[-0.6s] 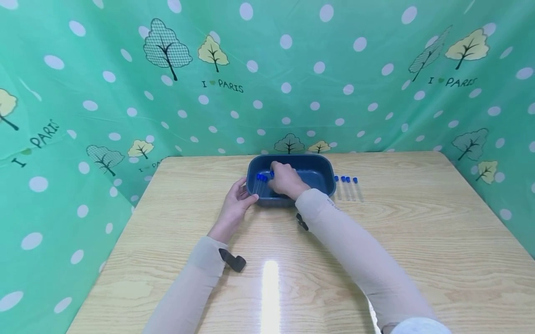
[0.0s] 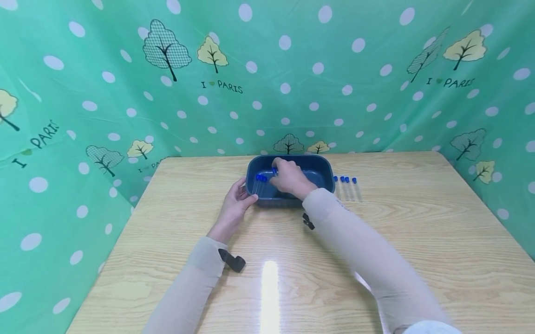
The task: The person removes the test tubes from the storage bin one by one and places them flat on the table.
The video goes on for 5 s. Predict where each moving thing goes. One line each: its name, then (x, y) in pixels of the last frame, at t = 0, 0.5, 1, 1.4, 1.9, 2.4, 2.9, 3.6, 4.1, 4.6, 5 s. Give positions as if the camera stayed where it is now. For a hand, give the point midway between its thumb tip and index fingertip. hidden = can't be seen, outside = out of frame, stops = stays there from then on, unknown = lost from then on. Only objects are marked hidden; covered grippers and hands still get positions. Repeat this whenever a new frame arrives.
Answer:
clear test tube with blue cap: (275, 177) (283, 175) (290, 175) (295, 175) (303, 175) (314, 176) (329, 179) (343, 181) (350, 181) (356, 181) (360, 182)
right hand: (269, 172) (276, 170) (284, 170) (289, 171) (298, 171) (308, 174) (324, 176) (340, 179) (346, 179) (351, 178) (357, 177)

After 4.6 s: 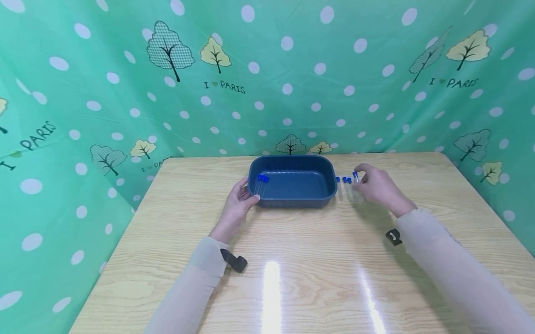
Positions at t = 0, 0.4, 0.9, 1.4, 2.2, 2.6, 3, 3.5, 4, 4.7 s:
clear test tube with blue cap: (358, 182) (362, 182) (367, 184) (368, 186) (367, 188) stops
right hand: (353, 178) (359, 178) (364, 177) (366, 179) (364, 180) (364, 182) (364, 182) (365, 181) stops

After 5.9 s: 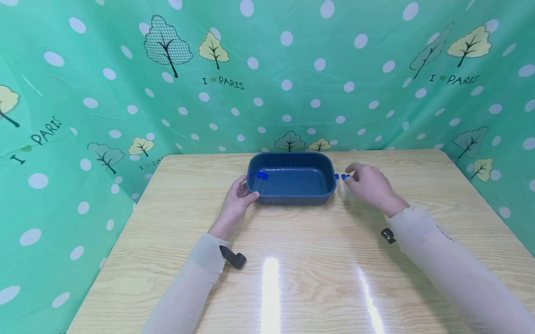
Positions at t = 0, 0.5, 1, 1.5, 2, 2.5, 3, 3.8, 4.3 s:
right hand: (345, 175) (338, 172) (321, 173) (302, 175) (287, 175) (277, 175) (268, 178) (262, 177) (258, 178)

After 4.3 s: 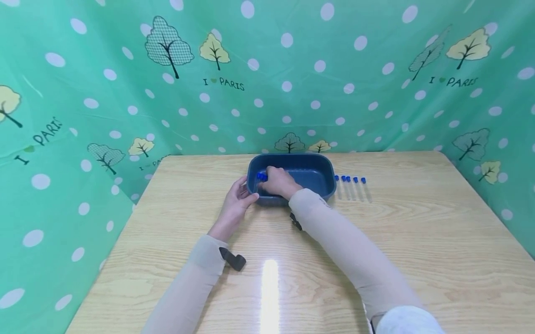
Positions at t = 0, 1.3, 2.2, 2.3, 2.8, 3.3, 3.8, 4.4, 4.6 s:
clear test tube with blue cap: (264, 185) (265, 183) (266, 182) (267, 181) (272, 176) (276, 172) (280, 173) (290, 173) (296, 174)
right hand: (258, 179) (262, 180) (261, 175) (261, 173) (264, 168) (269, 167) (275, 167) (286, 168) (290, 168)

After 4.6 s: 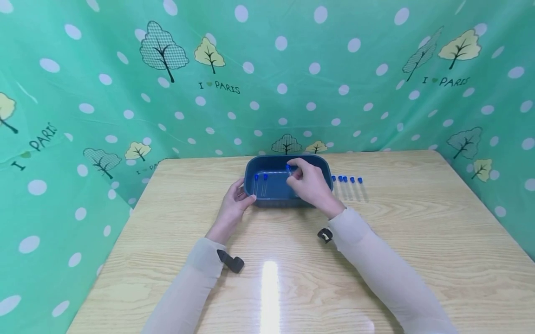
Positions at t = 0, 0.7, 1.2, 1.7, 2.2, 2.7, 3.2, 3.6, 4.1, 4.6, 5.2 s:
clear test tube with blue cap: (292, 175) (305, 177) (315, 178) (323, 180) (331, 180) (340, 177) (351, 177) (358, 178) (367, 182) (370, 185) (371, 188)
right hand: (287, 170) (302, 173) (313, 173) (320, 175) (328, 173) (338, 171) (349, 170) (356, 172) (365, 174) (367, 176) (369, 180)

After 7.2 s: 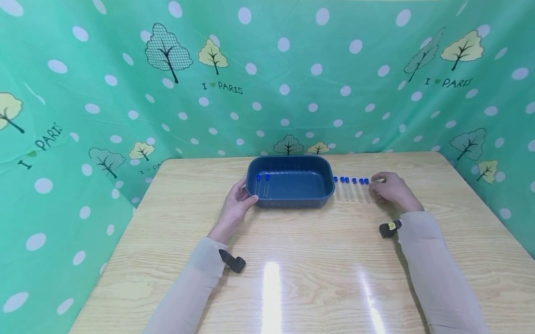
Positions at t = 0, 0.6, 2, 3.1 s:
right hand: (372, 182) (372, 181) (356, 170) (329, 177)

